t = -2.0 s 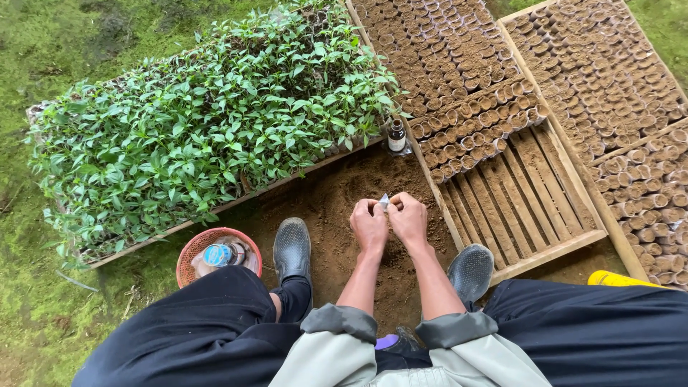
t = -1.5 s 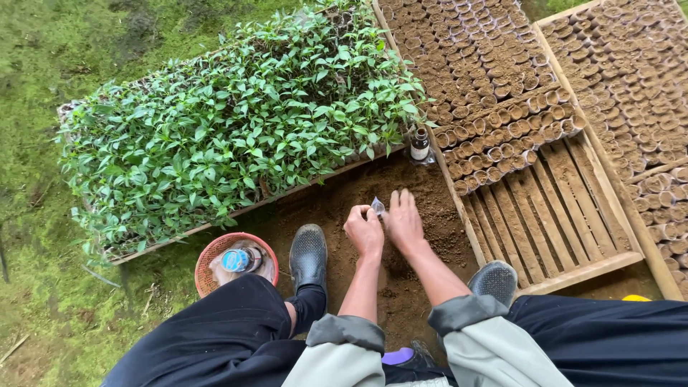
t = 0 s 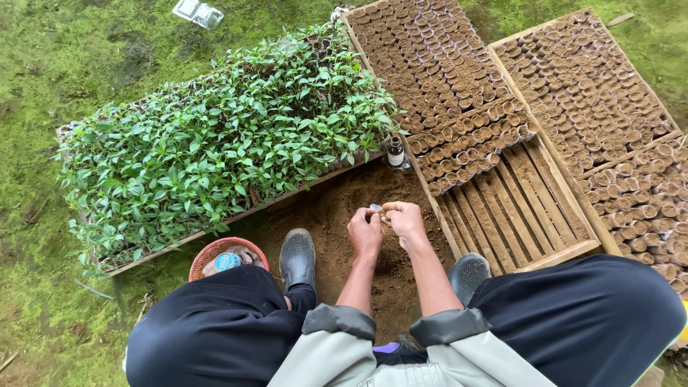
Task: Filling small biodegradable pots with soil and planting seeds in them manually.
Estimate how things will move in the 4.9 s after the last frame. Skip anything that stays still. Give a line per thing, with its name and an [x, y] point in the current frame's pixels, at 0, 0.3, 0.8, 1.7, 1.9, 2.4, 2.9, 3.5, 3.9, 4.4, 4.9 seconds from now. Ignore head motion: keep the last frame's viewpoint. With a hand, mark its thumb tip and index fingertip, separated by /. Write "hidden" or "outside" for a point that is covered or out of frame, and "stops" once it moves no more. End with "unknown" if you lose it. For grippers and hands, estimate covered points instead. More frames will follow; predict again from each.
left hand: [379, 217]/[380, 215] [380, 216]/[380, 214] [381, 215]/[380, 212] [365, 208]/[367, 203] [365, 208]/[368, 204] [368, 210]/[371, 205] [368, 210]/[371, 205] [366, 209]/[369, 204] [362, 213]/[366, 209] [355, 211]/[359, 206] [363, 210]/[365, 206]
right hand: [389, 215]/[385, 204] [395, 212]/[394, 209] [383, 211]/[386, 214] [389, 206]/[387, 202] [387, 208]/[384, 201] [390, 209]/[384, 200] [392, 214]/[382, 203] [381, 217]/[378, 214] [390, 216]/[393, 209] [384, 229]/[383, 225] [379, 214]/[382, 217]

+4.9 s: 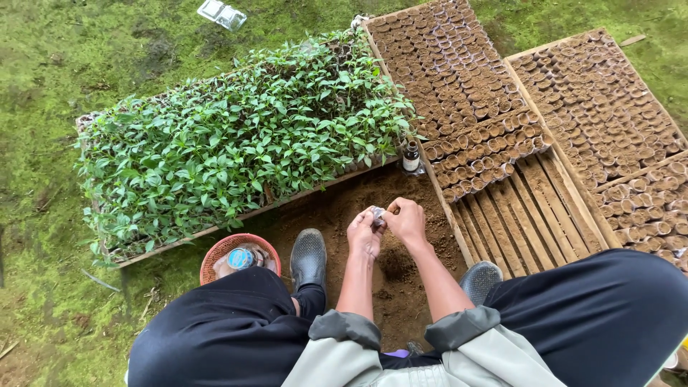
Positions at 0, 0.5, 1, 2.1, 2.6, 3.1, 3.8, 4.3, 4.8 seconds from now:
right hand: [385, 215]/[387, 218] [391, 211]/[388, 206] [388, 216]/[382, 208] [386, 220]/[383, 217] [379, 224]/[378, 231] [391, 204]/[389, 198] [382, 205]/[385, 199] [390, 212]/[395, 209] [385, 229]/[382, 224]

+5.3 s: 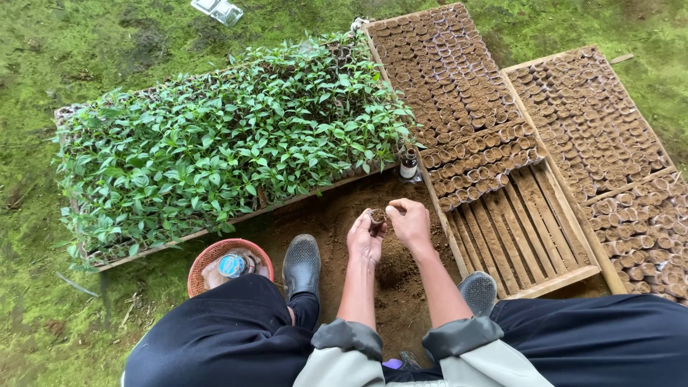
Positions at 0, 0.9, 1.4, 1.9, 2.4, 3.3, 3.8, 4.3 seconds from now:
small clear plastic seedling bag: [376, 219] [369, 219] [382, 217] [393, 220] [456, 212] [521, 180] stops
left hand: [365, 213]/[366, 208] [359, 214]/[361, 210] [371, 209]/[372, 206] [393, 211]/[390, 207] [457, 212]/[456, 203] [524, 190]/[522, 181] [524, 188]/[520, 180] [518, 190]/[515, 182]
right hand: [388, 211]/[390, 205] [385, 240]/[382, 236] [393, 211]/[395, 208] [398, 214]/[398, 211] [467, 209]/[466, 203] [527, 174]/[528, 170] stops

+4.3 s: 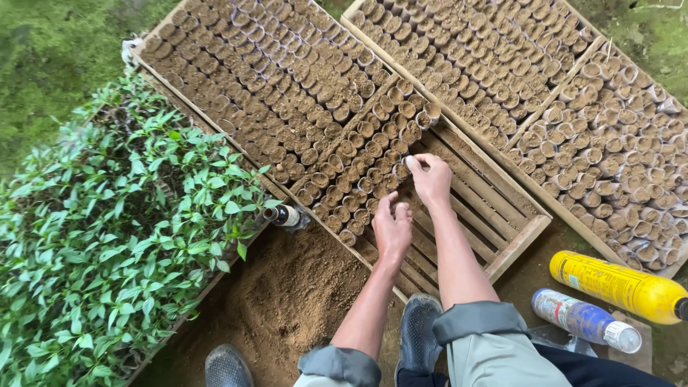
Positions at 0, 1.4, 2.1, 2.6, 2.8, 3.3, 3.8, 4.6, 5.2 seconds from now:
small clear plastic seedling bag: hidden hidden hidden hidden hidden [287, 307] [295, 329] [298, 342] [298, 332]
stack of flat clear plastic bags: [298, 220] hidden [310, 253] [308, 252] [309, 252] [304, 269] stops
left hand: [401, 208]/[396, 194] [272, 248]/[250, 233] [268, 242]/[248, 227] [269, 299]/[259, 290] [266, 311]/[258, 303] [259, 316]/[279, 306] [282, 325]/[278, 321] [292, 353]/[296, 342] [294, 349]/[299, 343]
right hand: [407, 161]/[411, 161] [288, 236]/[294, 234] [315, 267]/[318, 264] [308, 275]/[313, 264] [316, 264]/[317, 262] [298, 304]/[300, 305] [302, 330]/[306, 333] [302, 342]/[304, 337] [300, 338]/[299, 335]

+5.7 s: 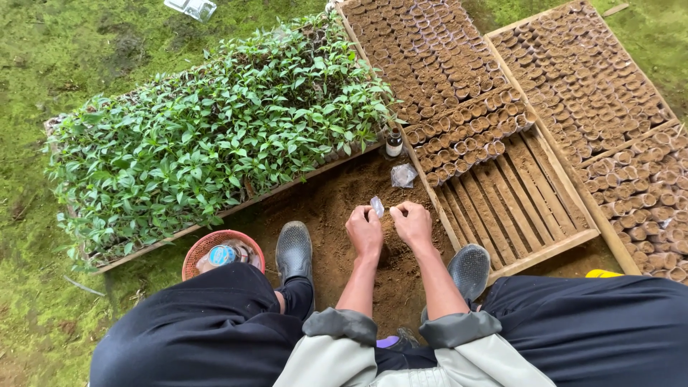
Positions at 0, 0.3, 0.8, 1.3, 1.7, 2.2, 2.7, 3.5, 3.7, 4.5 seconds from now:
small clear plastic seedling bag: [376, 206] [367, 205] [365, 206] [376, 211] [381, 216] [379, 215] [377, 216] [369, 217] [368, 218] [388, 215]
left hand: [373, 214]/[375, 212] [364, 213]/[366, 213] [360, 214]/[361, 215] [374, 216]/[373, 216] [382, 223]/[381, 224] [384, 222]/[385, 224] [382, 222]/[383, 223] [374, 218]/[374, 219] [370, 220]/[371, 222] [378, 208]/[380, 203]
right hand: [390, 213]/[392, 214] [378, 230]/[389, 225] [367, 213]/[370, 210] [378, 216]/[379, 216] [392, 220]/[391, 220] [391, 217]/[389, 211] [392, 220]/[387, 210] [376, 216]/[377, 215] [374, 218]/[374, 214] [398, 217]/[402, 207]

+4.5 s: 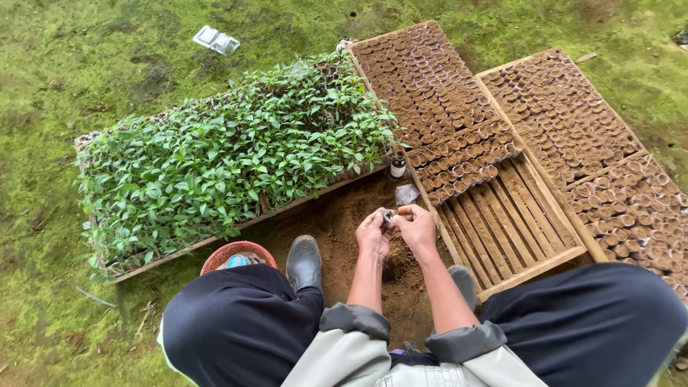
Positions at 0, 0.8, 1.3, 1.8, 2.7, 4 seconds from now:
small clear plastic seedling bag: [387, 218] [378, 218] [375, 211] [362, 202] [346, 187] [351, 186]
left hand: [378, 213]/[379, 209] [374, 212]/[375, 210] [367, 204]/[372, 203] [358, 196]/[359, 196] [340, 180]/[347, 176] [343, 183]/[347, 181]
right hand: [397, 218]/[400, 210] [384, 212]/[383, 210] [378, 205]/[378, 202] [366, 190]/[366, 191] [364, 236]/[366, 234] [363, 178]/[358, 174]

